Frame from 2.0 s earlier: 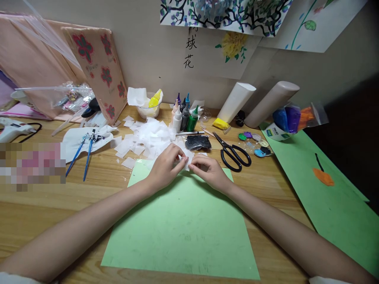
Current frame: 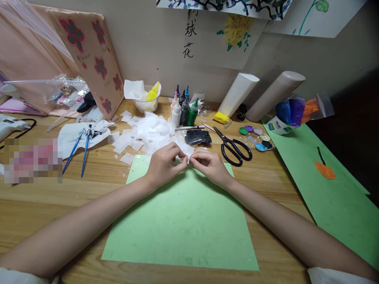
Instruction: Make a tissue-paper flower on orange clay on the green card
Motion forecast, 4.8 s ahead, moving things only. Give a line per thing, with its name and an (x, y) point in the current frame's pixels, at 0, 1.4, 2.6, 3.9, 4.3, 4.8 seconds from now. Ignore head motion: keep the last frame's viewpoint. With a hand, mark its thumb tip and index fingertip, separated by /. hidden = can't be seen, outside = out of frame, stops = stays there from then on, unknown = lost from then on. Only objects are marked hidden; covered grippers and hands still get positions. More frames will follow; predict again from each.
left hand: (187, 158)/(185, 160) (187, 160)/(186, 161) (186, 157)/(184, 156) (184, 157)/(183, 157) (185, 155)/(185, 156) (168, 142)/(166, 139)

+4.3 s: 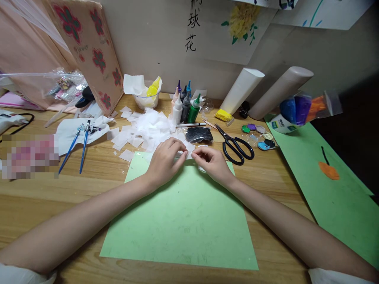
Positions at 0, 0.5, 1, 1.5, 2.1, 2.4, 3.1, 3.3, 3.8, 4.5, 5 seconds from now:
white tissue paper square: hidden hidden (204, 146) (204, 146) (204, 146) (204, 146) (204, 146) (204, 146) (204, 149) (192, 153) (189, 151)
left hand: (185, 152)/(186, 153) (168, 139)/(166, 135) (186, 155)/(185, 157) (185, 155)/(184, 157) (189, 157)/(188, 158) (189, 157)/(187, 159) (180, 146)/(178, 150) (166, 136)/(165, 138) (185, 158)/(190, 149) (189, 157)/(187, 156) (188, 152)/(183, 153)
right hand: (192, 155)/(191, 159) (193, 155)/(193, 158) (192, 156)/(189, 159) (190, 160)/(189, 158) (192, 157)/(191, 161) (192, 157)/(191, 160) (193, 157)/(193, 162) (191, 159)/(193, 164) (208, 146)/(205, 144) (195, 154)/(195, 150) (192, 154)/(189, 157)

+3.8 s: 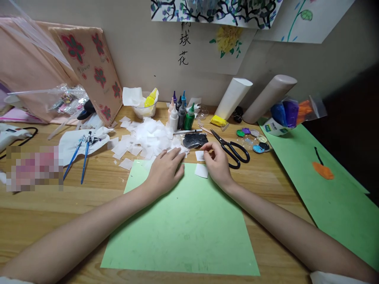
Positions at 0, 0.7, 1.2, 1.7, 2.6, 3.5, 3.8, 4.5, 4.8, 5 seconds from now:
white tissue paper square: (200, 155) (189, 160) (186, 158) (188, 157) (187, 160) (187, 160) (184, 158) (185, 159) stops
left hand: (183, 165)/(187, 155) (186, 164)/(184, 162) (185, 159)/(180, 159) (183, 158)/(178, 163) (184, 162)/(183, 163) (183, 159)/(184, 162) (176, 150)/(178, 157) (171, 147)/(171, 149) (184, 158)/(182, 155) (187, 162)/(183, 162)
right hand: (205, 152)/(201, 150) (192, 160)/(192, 156) (189, 160)/(186, 164) (190, 159)/(191, 164) (188, 163)/(185, 167) (188, 162)/(187, 166) (188, 161)/(188, 166) (189, 160)/(190, 165) (189, 160)/(188, 165) (189, 160)/(188, 168)

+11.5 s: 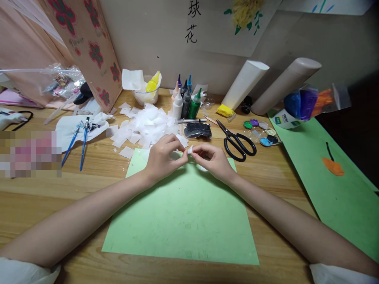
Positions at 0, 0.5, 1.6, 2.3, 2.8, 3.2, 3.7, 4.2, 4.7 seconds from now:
left hand: (187, 151)/(185, 153) (188, 153)/(185, 156) (188, 152)/(186, 153) (188, 153)/(187, 154) (186, 150)/(184, 153) (170, 137)/(167, 131) (189, 152)/(189, 153) (187, 150)/(185, 152) (176, 138)/(179, 138)
right hand: (191, 155)/(189, 155) (190, 156)/(190, 157) (192, 155)/(190, 156) (191, 156)/(191, 157) (192, 155)/(194, 159) (192, 155)/(198, 158) (193, 153)/(191, 156) (194, 151)/(192, 156) (197, 150)/(194, 154)

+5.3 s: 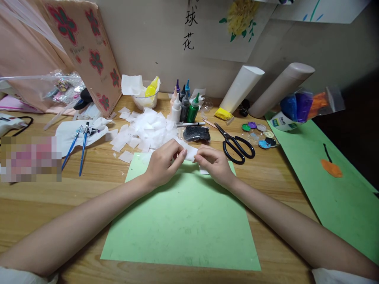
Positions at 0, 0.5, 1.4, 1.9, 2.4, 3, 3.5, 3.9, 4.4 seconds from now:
left hand: (185, 151)/(182, 158) (189, 156)/(187, 154) (187, 156)/(185, 160) (189, 158)/(188, 157) (188, 158)/(187, 159) (169, 140)/(170, 144) (186, 152)/(186, 151) (190, 157)/(189, 155) (190, 159)/(189, 155)

